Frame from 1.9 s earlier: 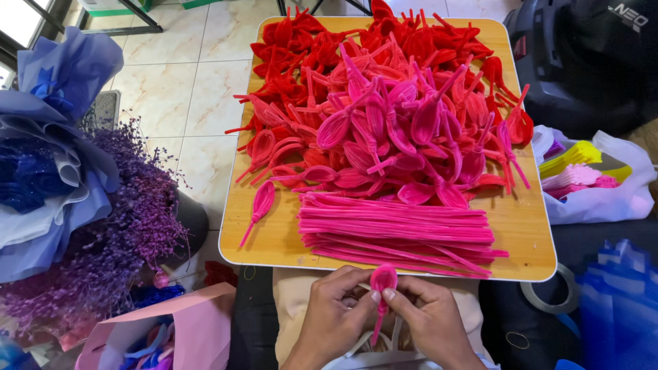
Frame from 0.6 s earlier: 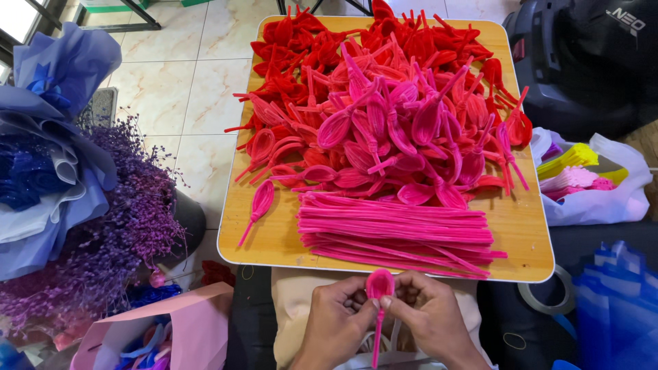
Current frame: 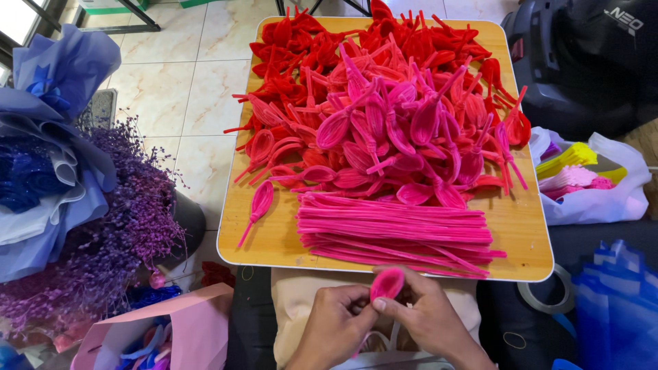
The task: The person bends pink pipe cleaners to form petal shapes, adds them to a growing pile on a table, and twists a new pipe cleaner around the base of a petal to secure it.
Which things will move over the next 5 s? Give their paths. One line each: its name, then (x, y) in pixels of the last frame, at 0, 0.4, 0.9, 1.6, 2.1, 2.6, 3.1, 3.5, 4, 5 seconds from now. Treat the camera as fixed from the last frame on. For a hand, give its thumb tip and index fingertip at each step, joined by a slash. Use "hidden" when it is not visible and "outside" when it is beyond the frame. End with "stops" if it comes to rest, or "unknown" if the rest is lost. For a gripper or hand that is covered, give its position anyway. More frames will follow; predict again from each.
pink pipe cleaner petal with stem: (386, 288) (384, 297) (381, 299) (383, 313) (380, 293) (383, 301) (288, 164) (300, 164) stops
left hand: (383, 299)/(371, 319) (375, 316)/(383, 323) (382, 312)/(386, 298) (390, 299)/(380, 319) (376, 299)/(372, 329) (376, 309)/(364, 327) (289, 178)/(282, 182) (296, 213)/(299, 201) (373, 270)/(366, 241) (308, 263)/(316, 261)
right hand: (374, 300)/(373, 277) (377, 281)/(377, 306) (385, 280)/(377, 275) (391, 292)/(376, 289) (379, 289)/(374, 287) (383, 295)/(379, 290) (426, 244)/(425, 239) (425, 211)/(424, 215) (426, 232)/(425, 223) (405, 338)/(403, 339)

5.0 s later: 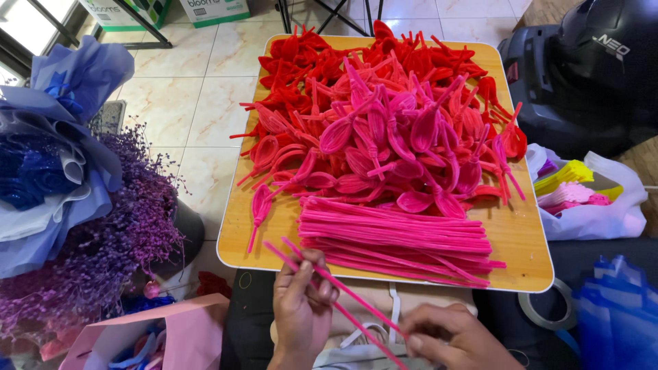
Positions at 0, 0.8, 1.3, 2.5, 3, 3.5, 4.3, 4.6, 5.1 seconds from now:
pink pipe cleaner: (344, 289) (388, 291) (397, 342) (367, 308) (357, 301) (355, 291) (384, 308) (373, 297) (368, 293)
pink pipe cleaner: (337, 306) (326, 321) (347, 322) (327, 308) (316, 305) (323, 306) (352, 318) (338, 311) (331, 306)
left hand: (308, 263)/(316, 261) (308, 287)/(308, 282) (364, 290)/(365, 277) (351, 283)/(351, 280) (335, 278)/(337, 281) (337, 275)/(339, 271) (389, 326)/(390, 335) (373, 295)/(377, 306) (364, 280)/(368, 280)
right hand: (405, 341)/(403, 343) (488, 273)/(471, 268) (427, 298)/(436, 282) (391, 320)/(368, 338) (392, 317)/(384, 340) (386, 314)/(399, 339) (397, 287)/(402, 291) (392, 310)/(392, 314) (370, 304)/(364, 312)

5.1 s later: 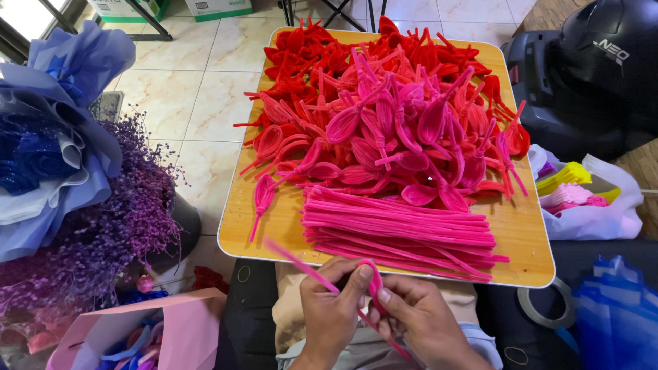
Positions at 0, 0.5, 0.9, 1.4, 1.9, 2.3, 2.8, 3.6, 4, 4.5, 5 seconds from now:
pink pipe cleaner: (374, 282) (375, 280) (371, 285) (370, 278) (375, 283) (370, 277) (268, 248) (293, 265) (321, 281) (353, 299) (334, 289)
pink pipe cleaner: (337, 293) (350, 299) (346, 295) (348, 296) (345, 291) (335, 284) (330, 272) (351, 289) (388, 301) (383, 315) (373, 296)
left hand: (372, 267)/(375, 268) (376, 272)/(381, 261) (369, 262)/(378, 268) (384, 275)/(375, 292) (372, 264)/(380, 263) (353, 254)/(361, 249) (245, 241)/(245, 237) (292, 235)/(306, 240) (342, 260)/(350, 279) (387, 283)/(388, 287) (360, 267)/(366, 266)
right hand: (376, 293)/(369, 302) (378, 298)/(369, 301) (375, 300)/(386, 330) (379, 301)/(389, 328) (378, 304)/(391, 331) (394, 283)/(373, 288) (394, 296)/(380, 288) (432, 349)/(408, 354) (432, 293)/(430, 283) (387, 306)/(383, 288) (388, 301)/(365, 326)

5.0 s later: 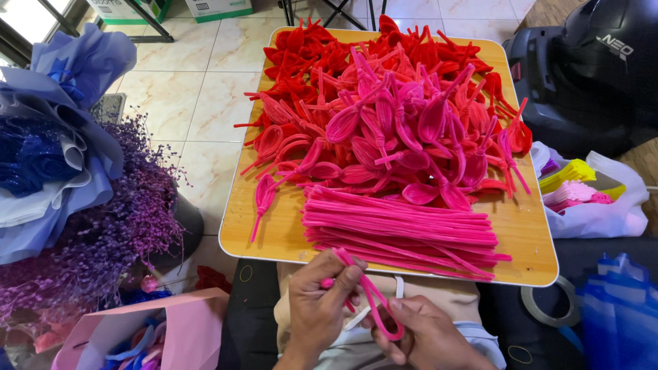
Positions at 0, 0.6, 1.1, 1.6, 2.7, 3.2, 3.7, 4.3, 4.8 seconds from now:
pink pipe cleaner: (334, 289) (320, 283) (350, 298) (348, 298) (337, 288) (352, 280) (365, 274) (369, 289) (375, 290)
pink pipe cleaner: (373, 296) (352, 280) (375, 287) (380, 290) (371, 290) (367, 281) (386, 283) stops
left hand: (359, 267)/(366, 266) (341, 258)/(351, 256) (387, 296)/(390, 302) (384, 295)/(382, 307) (368, 270)/(373, 273) (356, 257)/(365, 289) (368, 271)/(360, 231) (377, 276)/(374, 255) (373, 273)/(374, 260)
right hand: (389, 301)/(366, 326) (385, 314)/(371, 321) (394, 293)/(379, 287) (403, 278)/(400, 278) (374, 301)/(365, 311) (372, 298)/(369, 308) (384, 292)/(376, 287) (385, 295)/(378, 291) (385, 295)/(380, 294)

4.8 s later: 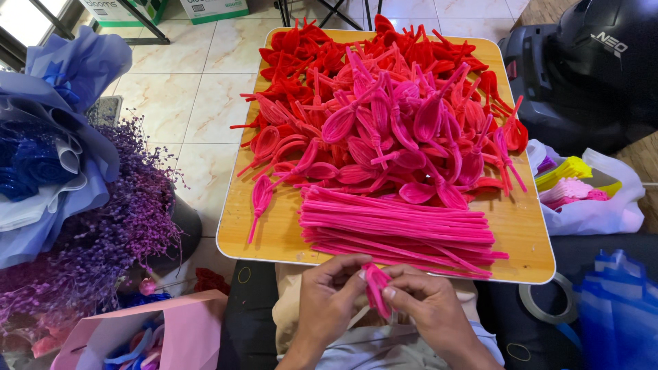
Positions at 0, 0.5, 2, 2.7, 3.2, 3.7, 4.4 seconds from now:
pink pipe cleaner: (372, 290) (362, 299) (336, 280) (368, 310) (354, 311) (365, 335) (369, 320)
pink pipe cleaner: (380, 285) (375, 280) (355, 266) (384, 309) (364, 312) (376, 335) (378, 315)
pink pipe cleaner: hidden hidden (348, 252) (359, 269) (382, 286) (388, 298) (410, 259)
left hand: (370, 273)/(371, 260) (362, 271)/(364, 264) (326, 249)/(326, 237) (370, 274)/(370, 268) (364, 273)/(372, 268) (389, 293)/(404, 289) (386, 291)/(398, 310)
right hand: (383, 294)/(378, 294) (380, 293)/(377, 284) (404, 284)/(395, 261) (374, 280)/(383, 279) (406, 292)/(397, 290) (412, 277)/(397, 283) (415, 265)/(401, 270)

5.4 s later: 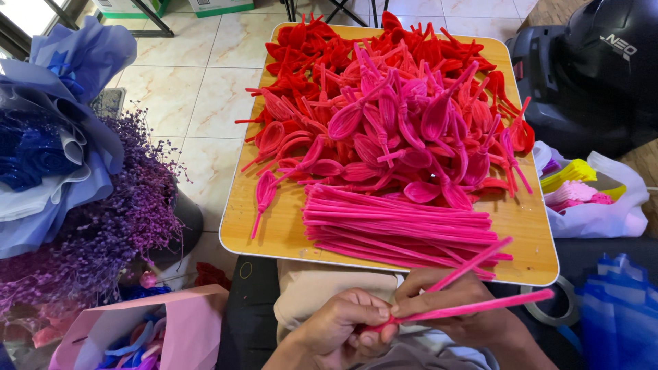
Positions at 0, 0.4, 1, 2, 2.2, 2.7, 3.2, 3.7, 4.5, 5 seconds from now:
pink pipe cleaner: (368, 329) (364, 330) (358, 331) (348, 283) (356, 300) (359, 320) (374, 308) (374, 299) (386, 288) (376, 296)
pink pipe cleaner: (380, 326) (377, 331) (372, 339) (361, 282) (369, 296) (368, 319) (381, 308) (385, 299) (396, 289) (387, 293)
pink pipe cleaner: (442, 301) (425, 275) (403, 275) (332, 242) (343, 252) (361, 272) (366, 258) (356, 254) (357, 266) (362, 254)
left hand: (391, 319)/(387, 334) (394, 306)/(382, 326) (390, 311)/(388, 320) (347, 254)/(348, 248) (361, 265)/(364, 273) (376, 289)/(369, 296) (380, 274)/(376, 279) (379, 273)/(380, 270) (380, 282)/(381, 287) (378, 269)/(371, 275)
right hand: (411, 318)/(392, 313) (398, 301)/(393, 300) (391, 305)/(388, 307) (396, 306)/(395, 308) (405, 299)/(398, 284) (385, 291)/(389, 298) (376, 294)/(382, 311) (378, 290)/(377, 300) (378, 297)/(372, 291) (377, 300)/(366, 309)

